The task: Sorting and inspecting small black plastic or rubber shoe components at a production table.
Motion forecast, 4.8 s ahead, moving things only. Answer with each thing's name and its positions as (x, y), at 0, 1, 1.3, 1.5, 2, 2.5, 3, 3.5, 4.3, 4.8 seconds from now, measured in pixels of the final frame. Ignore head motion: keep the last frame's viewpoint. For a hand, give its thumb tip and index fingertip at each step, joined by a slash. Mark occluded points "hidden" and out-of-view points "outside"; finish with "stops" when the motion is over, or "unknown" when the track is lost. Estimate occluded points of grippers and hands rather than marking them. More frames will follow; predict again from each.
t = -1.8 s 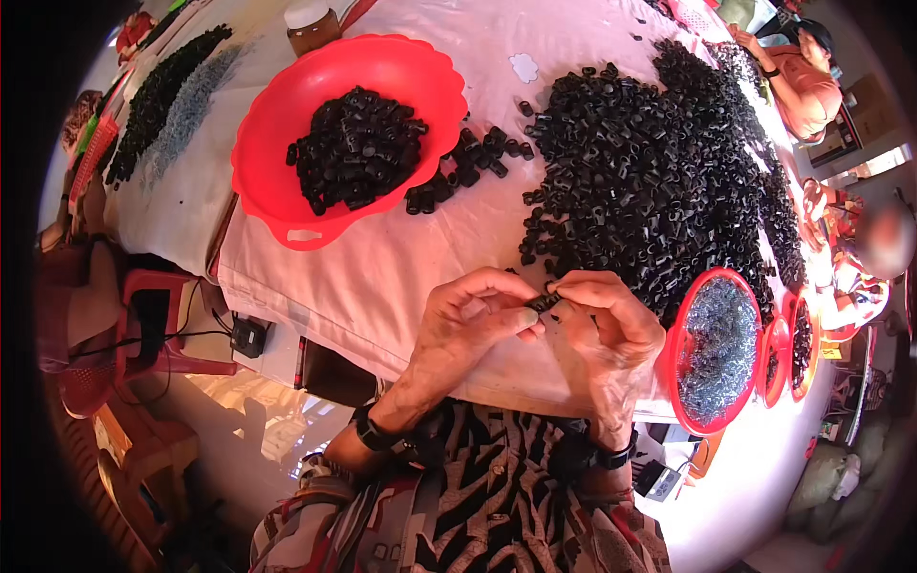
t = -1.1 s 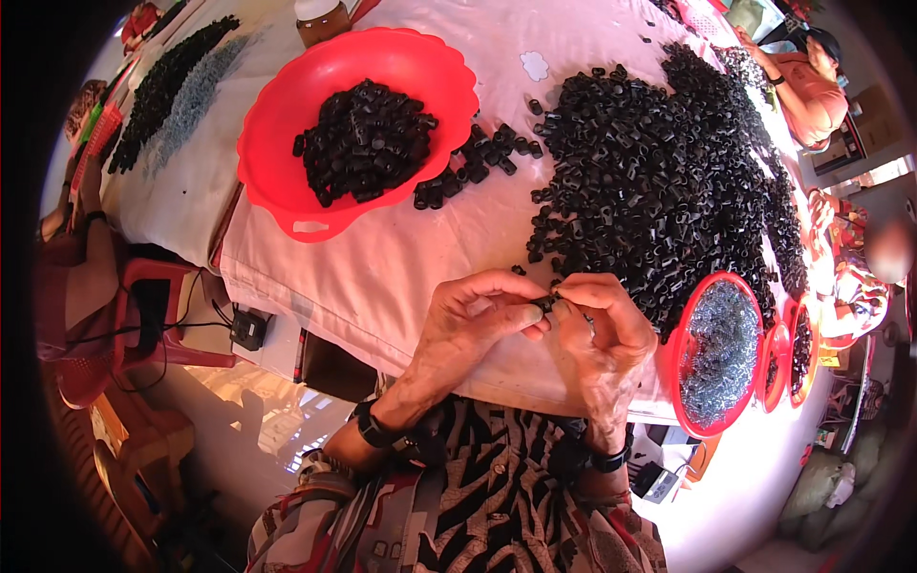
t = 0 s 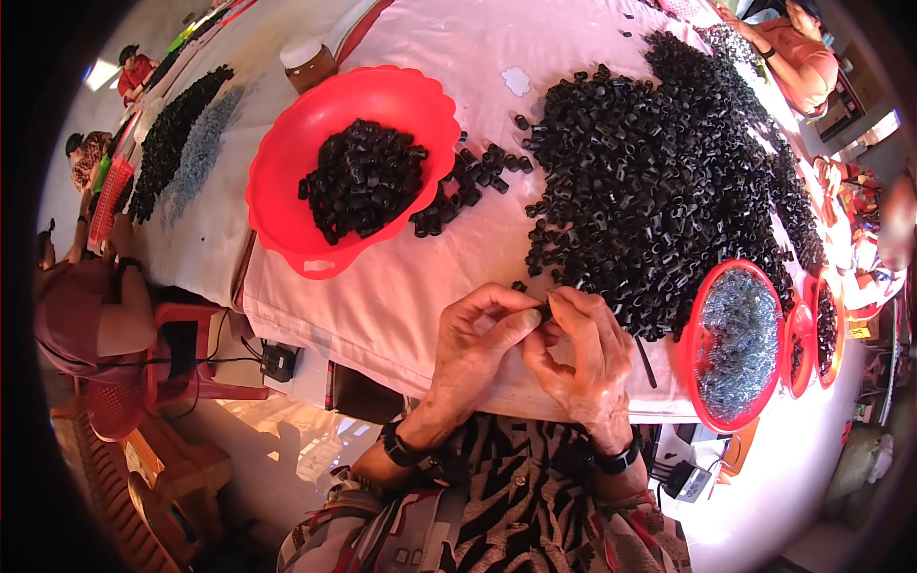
small black plastic cord stopper: (545, 311) (540, 303) (539, 303) (542, 304) (552, 306) (548, 304) (542, 308) (486, 274) hidden hidden
left hand: (533, 315)/(537, 302) (526, 308)/(544, 300) (526, 308)/(545, 300) (526, 309)/(544, 299) (542, 315)/(552, 304) (539, 309)/(547, 303) (513, 298)/(527, 294) (471, 296)/(467, 273) (570, 332)/(580, 309) (526, 299)/(547, 279)
right hand: (547, 327)/(557, 294) (529, 322)/(543, 288) (531, 321)/(545, 286) (532, 321)/(546, 285) (551, 322)/(560, 291) (546, 323)/(552, 291) (539, 314)/(557, 287) (575, 344)/(588, 317) (638, 349)/(640, 330) (718, 357)/(721, 345)

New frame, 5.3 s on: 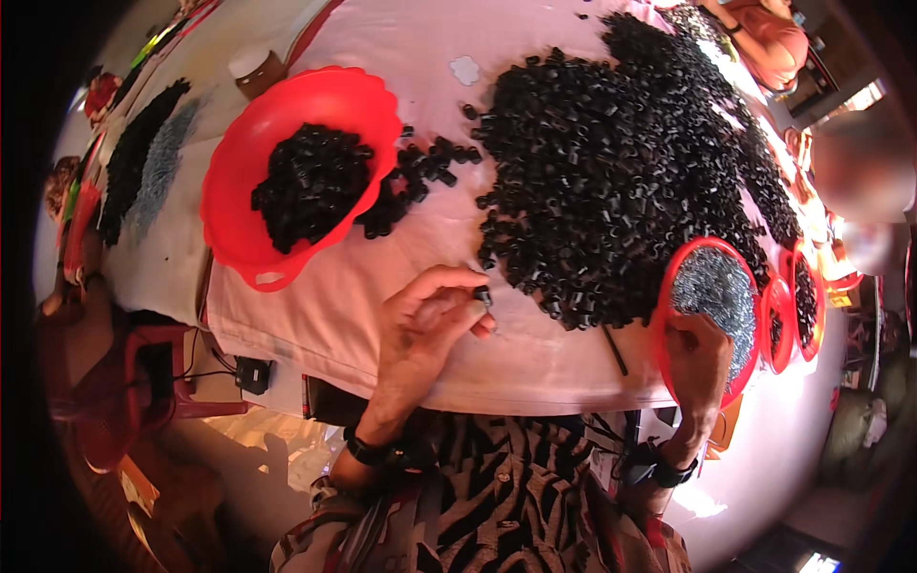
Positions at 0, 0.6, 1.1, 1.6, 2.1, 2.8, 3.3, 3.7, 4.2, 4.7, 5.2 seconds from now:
small black plastic shell: (483, 297) (471, 289) (475, 288) (487, 299) (480, 294) (430, 271) (449, 279) (489, 295) (499, 299) (505, 300) (504, 305)
tiny metal spring: hidden hidden hidden (502, 289) (483, 294) hidden hidden hidden hidden hidden hidden
small black plastic insert: hidden hidden hidden hidden hidden (470, 284) (498, 287) (523, 289) (516, 293) stops
left hand: (478, 307)/(484, 280) (463, 302)/(463, 281) (457, 296)/(457, 278) (476, 311)/(477, 292) (466, 307)/(469, 288) (421, 284)/(423, 261) (433, 288)/(441, 268) (467, 302)/(480, 283) (488, 306)/(495, 290) (495, 311)/(500, 295) (498, 316)/(503, 296)
right hand: (674, 332)/(670, 320) (673, 328)/(672, 318) (673, 332)/(679, 323) (511, 295)/(514, 284) (526, 299)/(520, 284) (480, 298)/(484, 285) (505, 299)/(502, 276) (531, 308)/(534, 272) (523, 313)/(528, 290) (525, 305)/(524, 289) (520, 304)/(522, 284)

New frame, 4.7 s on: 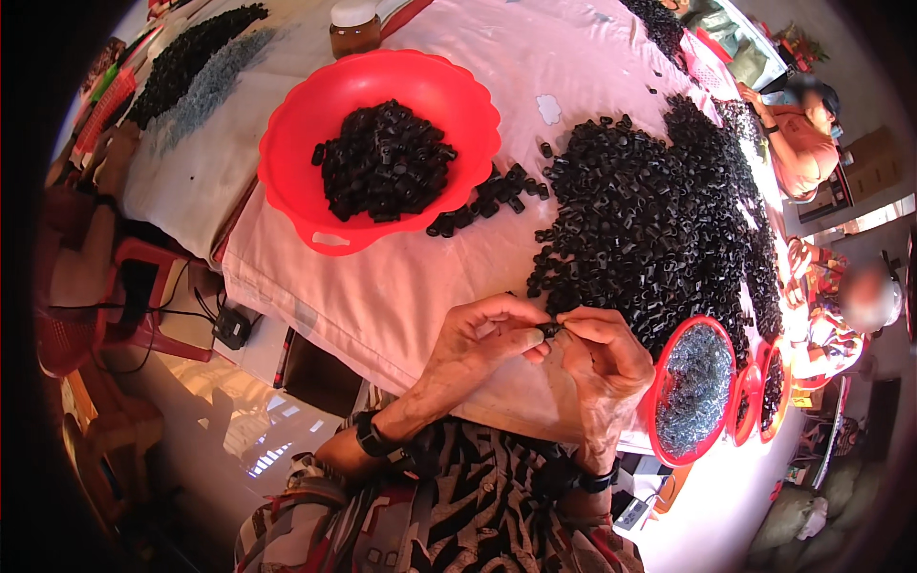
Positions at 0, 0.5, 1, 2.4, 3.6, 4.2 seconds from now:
left hand: (535, 337)/(543, 324) (538, 341)/(546, 326) (534, 333)/(540, 324) (539, 335)/(546, 328) (548, 247)/(563, 233) (514, 250)/(541, 241)
right hand: (563, 338)/(570, 324) (559, 336)/(567, 320) (541, 349)/(564, 323) (542, 344)/(568, 325) (563, 361)/(577, 351) (563, 362)/(574, 354)

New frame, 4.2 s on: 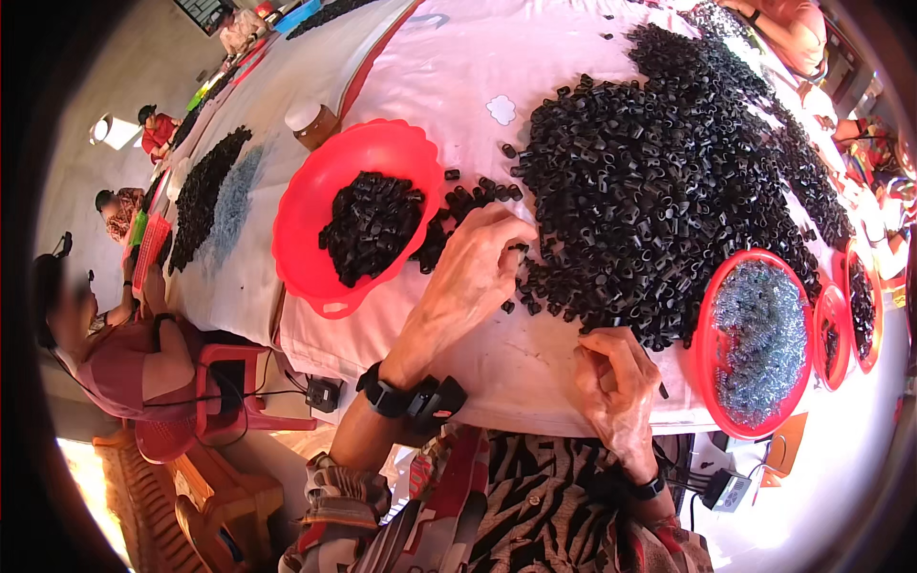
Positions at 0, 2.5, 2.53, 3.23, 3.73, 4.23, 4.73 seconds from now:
bunch of black plastic scraps: hidden (567, 361) (568, 359) (562, 381) (560, 381) (563, 371) (565, 364)
left hand: (505, 260)/(526, 241) (553, 328)/(561, 321) (554, 323)/(564, 315) (544, 239)/(541, 237) (541, 248)/(540, 243) (537, 258)/(544, 250) (541, 232)/(556, 229)
right hand: (584, 354)/(589, 344) (595, 311)/(547, 318) (596, 312)/(549, 319) (564, 356)/(540, 362) (562, 358)/(538, 364) (572, 345)/(543, 349) (590, 333)/(552, 336)

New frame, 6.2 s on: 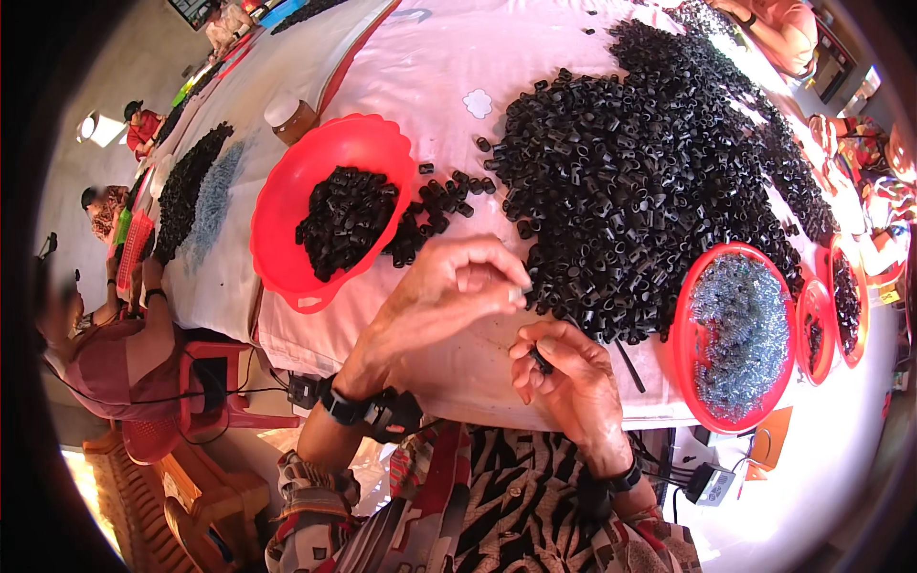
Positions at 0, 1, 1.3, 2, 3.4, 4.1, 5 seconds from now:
bunch of black plastic scraps: (540, 360) (519, 352) (520, 357) (528, 353) (838, 334) hidden hidden
left hand: (514, 290)/(519, 282) (496, 300)/(497, 286) (495, 263)/(492, 252) (496, 226)/(500, 204) (437, 302)/(447, 277) (514, 217)/(521, 212) (522, 193)/(536, 176)
right hand: (549, 338)/(524, 336) (529, 352)/(527, 354) (524, 358)/(518, 353) (534, 357)/(525, 343) (836, 319)/(835, 311) (862, 316)/(855, 300) (547, 354)/(524, 367)

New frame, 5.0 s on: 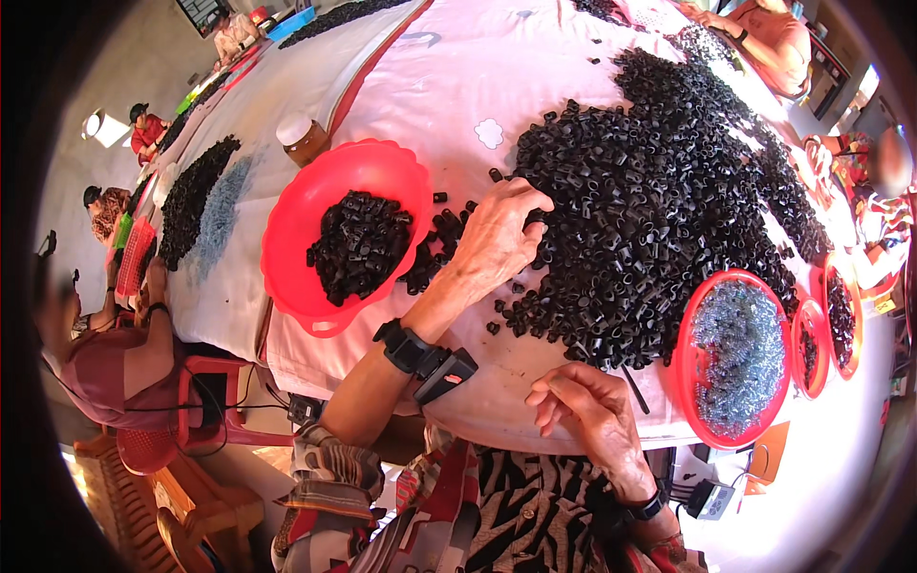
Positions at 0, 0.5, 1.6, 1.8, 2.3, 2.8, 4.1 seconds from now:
thin black plastic sprue: hidden hidden (582, 348) (580, 356) (541, 390) hidden hidden
left hand: (533, 225)/(546, 208) (535, 226)/(543, 215) (554, 340)/(564, 333) (527, 254)/(533, 246) (526, 229)/(536, 225) (545, 280)/(551, 274) (503, 357)/(507, 347)
right hand: (557, 380)/(535, 392) (550, 381)/(530, 391) (595, 363)/(594, 354) (598, 366)/(594, 360) (557, 396)/(555, 390) (759, 363)/(754, 353) (652, 344)/(652, 332)

